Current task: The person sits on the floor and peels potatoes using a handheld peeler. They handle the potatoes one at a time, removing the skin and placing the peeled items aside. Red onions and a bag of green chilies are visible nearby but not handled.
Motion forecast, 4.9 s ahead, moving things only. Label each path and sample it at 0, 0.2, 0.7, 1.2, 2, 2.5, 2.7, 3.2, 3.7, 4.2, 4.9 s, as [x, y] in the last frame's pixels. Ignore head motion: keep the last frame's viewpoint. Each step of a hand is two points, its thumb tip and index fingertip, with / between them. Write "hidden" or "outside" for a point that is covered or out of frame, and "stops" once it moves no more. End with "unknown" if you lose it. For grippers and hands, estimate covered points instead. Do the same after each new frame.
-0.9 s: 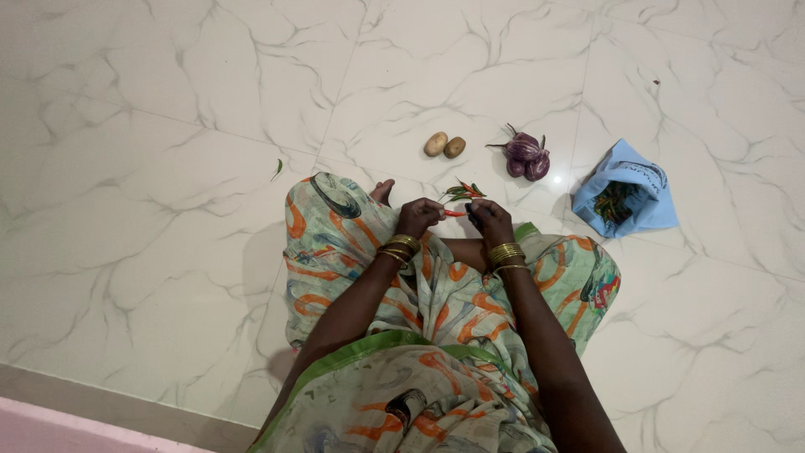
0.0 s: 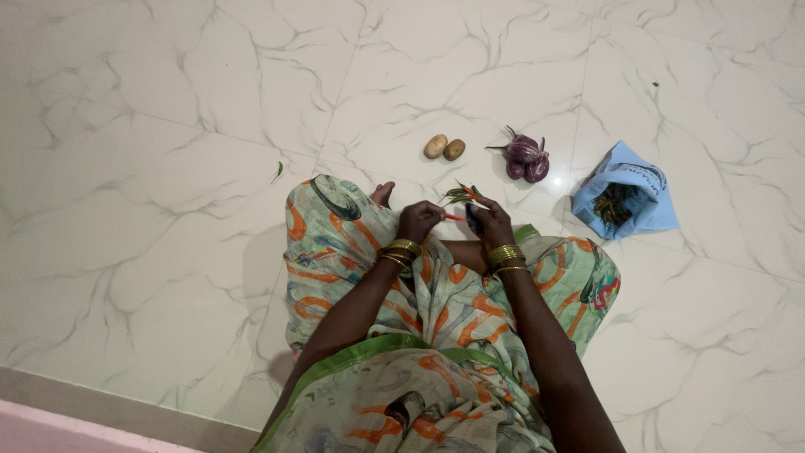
red chili pepper: [453, 218] [452, 218] [448, 220] hidden hidden [451, 215] [454, 217] [447, 218] [450, 214] [452, 219] [468, 205]
small blue handheld peeler: [473, 218] [455, 226] [459, 224] [454, 225] [462, 222] [473, 221] [470, 216] [461, 223] [472, 220] [467, 223] [511, 212]
left hand: [443, 216]/[443, 214] [448, 223]/[449, 219] [444, 218]/[442, 215] [446, 221]/[446, 218] [442, 217]/[441, 217] [439, 213]/[438, 212] [441, 216]/[440, 215] [445, 218]/[446, 217] [439, 213]/[441, 212] [443, 216]/[442, 218] [454, 191]/[450, 189]
right hand: [474, 211]/[474, 204] [462, 216]/[454, 213] [460, 223]/[457, 217] [459, 218]/[454, 212] [450, 222]/[449, 216] [465, 219]/[465, 215] [477, 207]/[471, 203] [452, 223]/[452, 215] [464, 222]/[461, 217] [459, 224]/[457, 220] [506, 202]/[507, 199]

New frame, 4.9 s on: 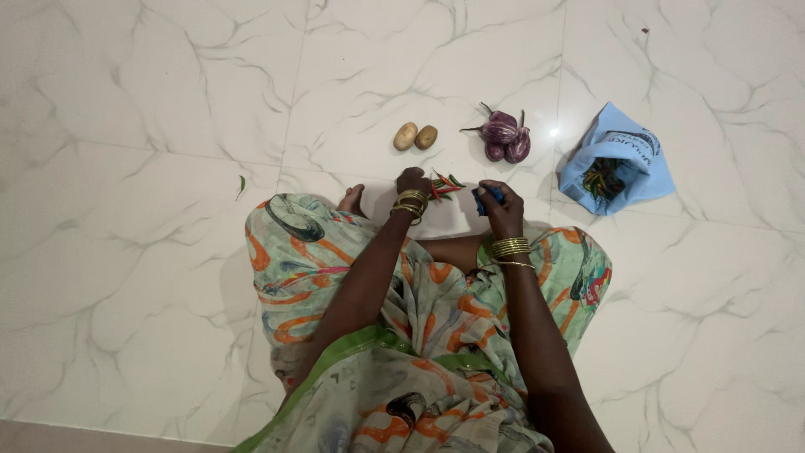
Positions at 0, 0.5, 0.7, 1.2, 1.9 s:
small blue handheld peeler: [487, 199] [493, 201] [545, 198] hidden hidden
handful of green chilies: hidden hidden hidden [610, 182] [553, 191]
left hand: [429, 176]/[425, 173] [431, 182]/[429, 180] [436, 195]/[438, 194] [418, 221]/[422, 221] [424, 216]/[430, 213]
right hand: [480, 189]/[481, 185] [494, 188]/[495, 184] [529, 190]/[535, 191] [601, 186]/[613, 192] [544, 202]/[538, 198]

